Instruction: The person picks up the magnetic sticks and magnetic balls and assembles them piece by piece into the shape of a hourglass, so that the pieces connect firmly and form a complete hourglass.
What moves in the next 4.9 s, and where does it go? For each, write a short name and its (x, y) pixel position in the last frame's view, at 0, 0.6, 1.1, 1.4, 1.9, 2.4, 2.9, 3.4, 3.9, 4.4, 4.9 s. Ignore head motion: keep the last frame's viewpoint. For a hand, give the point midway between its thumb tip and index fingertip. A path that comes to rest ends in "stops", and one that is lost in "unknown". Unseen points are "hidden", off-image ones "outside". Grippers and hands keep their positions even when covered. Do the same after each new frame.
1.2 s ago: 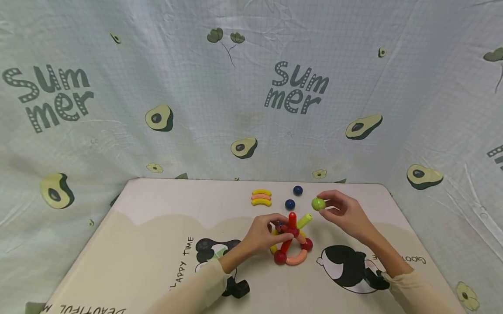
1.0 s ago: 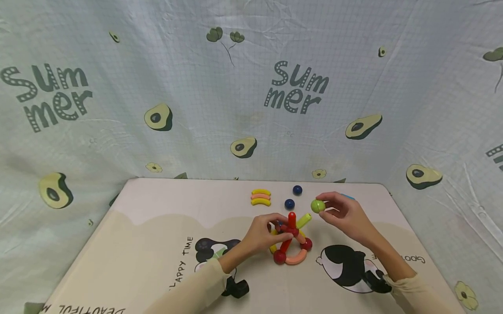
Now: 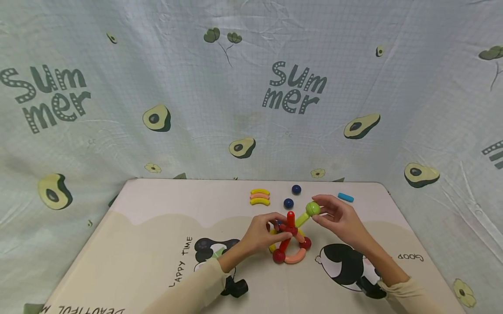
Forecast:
left hand: (287, 228) (287, 228) (287, 228) (287, 228) (287, 227) (276, 221) (255, 214) (274, 202) (289, 204) (289, 206) (284, 203)
right hand: (310, 208) (302, 216) (299, 221) (297, 222) (295, 225) (291, 227) stops

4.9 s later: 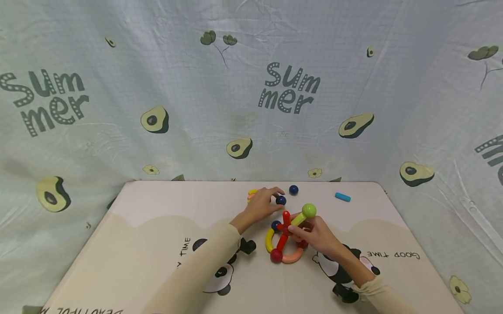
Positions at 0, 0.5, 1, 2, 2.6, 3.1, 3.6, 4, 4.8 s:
dark blue magnetic ball: (281, 201) (271, 198) (281, 202) (284, 206) stops
left hand: (281, 202) (269, 198) (279, 202) (283, 206) (280, 208) (269, 195) (249, 193) (247, 199) (252, 209)

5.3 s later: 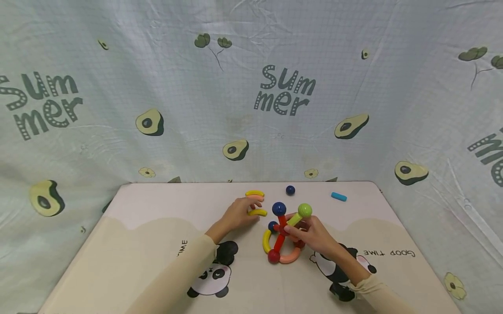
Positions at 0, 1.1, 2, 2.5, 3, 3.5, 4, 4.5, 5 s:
green magnetic ball: (305, 210) (305, 210) (305, 210) (305, 210) (305, 210) (304, 206) (298, 201) (294, 200) (290, 197)
dark blue magnetic ball: (279, 209) (279, 209) (279, 209) (279, 209) (278, 211) (276, 211) (276, 215) (273, 219) (274, 218)
yellow curved magnetic stick: (259, 212) (269, 202) (277, 190) (278, 192) (280, 196) (278, 197) (280, 201) stops
left hand: (258, 212) (269, 199) (276, 184) (278, 188) (278, 193) (277, 194) (278, 197) (276, 201) (273, 200)

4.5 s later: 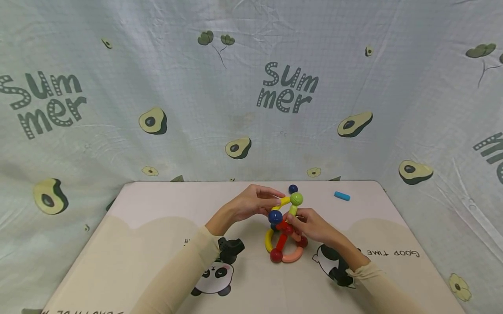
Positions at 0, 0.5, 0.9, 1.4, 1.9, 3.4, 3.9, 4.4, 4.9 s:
green magnetic ball: (296, 199) (293, 195) (288, 193) (283, 196) (272, 194) stops
yellow curved magnetic stick: (281, 203) (279, 202) (275, 204) (272, 207) (270, 210) (268, 205) stops
light blue short magnetic stick: (342, 196) (342, 196) (342, 196) (342, 196) (342, 196) (340, 194) (338, 193) (331, 198) (314, 202)
left hand: (279, 200) (276, 199) (272, 201) (268, 204) (267, 206) (264, 202) stops
right hand: (282, 220) (290, 218) (304, 213) (317, 210) (336, 194) (334, 195) (333, 194) (328, 198) (313, 203)

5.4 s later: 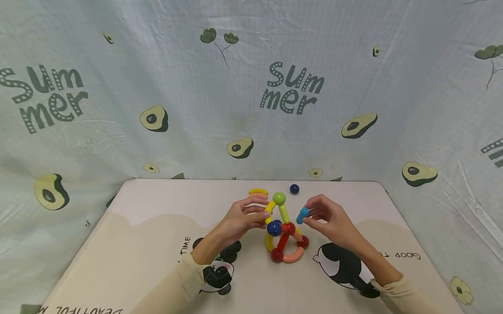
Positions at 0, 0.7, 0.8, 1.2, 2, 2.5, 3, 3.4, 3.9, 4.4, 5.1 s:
light blue short magnetic stick: (303, 215) (293, 222) stops
right hand: (301, 215) (292, 222) (291, 223) (290, 221) (288, 219) (289, 219) (298, 200) (298, 189) (294, 188) stops

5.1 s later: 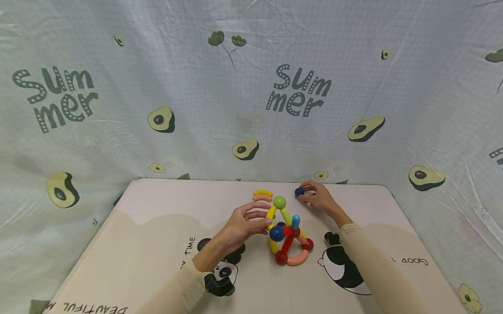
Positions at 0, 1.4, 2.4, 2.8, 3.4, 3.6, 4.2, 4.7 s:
dark blue magnetic ball: (299, 192) (302, 205) (298, 211) (298, 211) (298, 211) (298, 211) (298, 211) (288, 210)
right hand: (296, 192) (299, 206) (294, 212) (295, 212) (297, 229) (295, 233) (295, 233) (285, 231)

